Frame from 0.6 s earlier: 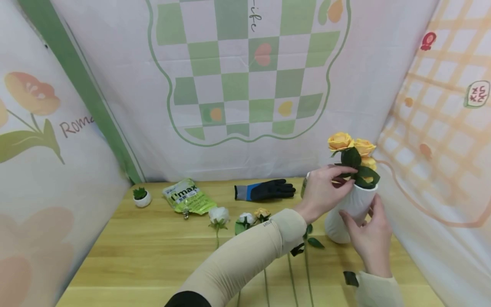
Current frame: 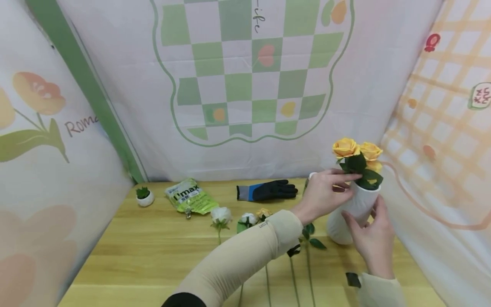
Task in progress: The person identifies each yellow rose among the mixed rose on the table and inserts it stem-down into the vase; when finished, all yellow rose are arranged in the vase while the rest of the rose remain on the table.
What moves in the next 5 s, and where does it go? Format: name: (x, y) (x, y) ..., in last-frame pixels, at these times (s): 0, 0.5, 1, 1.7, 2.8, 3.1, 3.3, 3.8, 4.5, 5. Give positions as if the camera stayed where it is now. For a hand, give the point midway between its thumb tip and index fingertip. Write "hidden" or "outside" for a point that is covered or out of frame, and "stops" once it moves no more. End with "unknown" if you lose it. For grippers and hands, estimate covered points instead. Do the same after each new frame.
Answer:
left hand: (367, 183) (356, 192) (328, 194) (298, 208) (263, 240) (263, 244) (264, 247) (276, 246) (287, 253) (285, 254)

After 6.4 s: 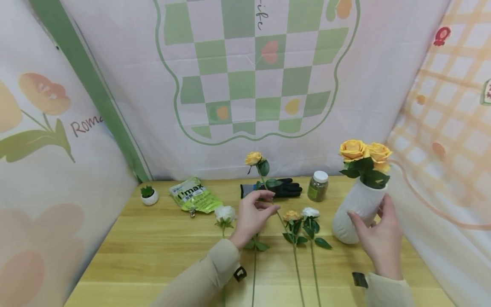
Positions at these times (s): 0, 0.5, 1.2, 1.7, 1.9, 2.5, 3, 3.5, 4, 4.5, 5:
yellow rose: (255, 163) (258, 139) (273, 109) (297, 88) (307, 89) (333, 98) (345, 114) (342, 132) (348, 137) (350, 135) (347, 139)
left hand: (288, 201) (297, 180) (317, 157) (346, 143) (356, 143) (367, 151) (372, 164) (377, 179) (375, 184) (370, 169) (372, 171)

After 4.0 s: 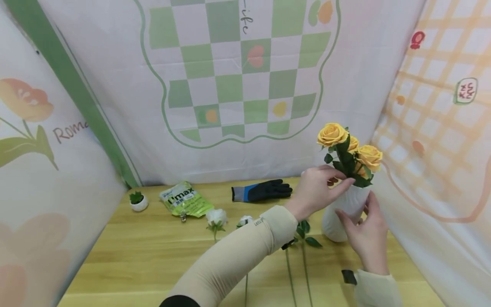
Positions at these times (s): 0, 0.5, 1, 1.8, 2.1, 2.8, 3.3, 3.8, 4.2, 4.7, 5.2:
yellow rose: (281, 226) (281, 226) (281, 226) (281, 226) (281, 226) (281, 226) (281, 226) (282, 223) (281, 224) (268, 223) (270, 223)
left hand: (360, 182) (355, 168) (357, 170) (330, 192) (313, 206) (298, 229) (302, 241) (300, 248) stops

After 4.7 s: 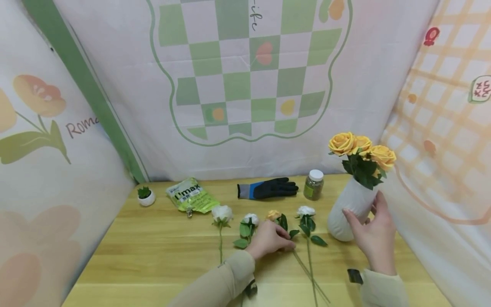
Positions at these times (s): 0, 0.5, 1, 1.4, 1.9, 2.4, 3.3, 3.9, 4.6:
yellow rose: (275, 218) (276, 218) (278, 218) (285, 215) (283, 197) (276, 168) (293, 111) (317, 100) (327, 98)
left hand: (303, 243) (303, 246) (302, 247) (300, 241) (300, 226) (301, 194) (330, 144) (348, 134) (354, 132)

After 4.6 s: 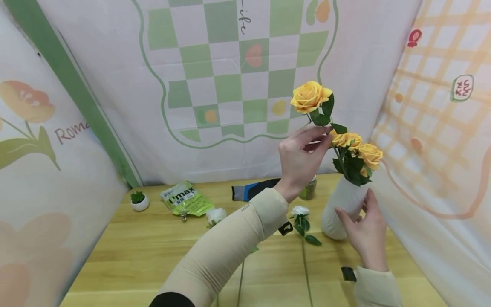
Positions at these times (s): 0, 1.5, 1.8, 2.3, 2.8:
yellow rose: (311, 101) (340, 137) (337, 145) (340, 150) (339, 152)
left hand: (342, 132) (360, 167) (359, 172) (360, 180) (360, 182)

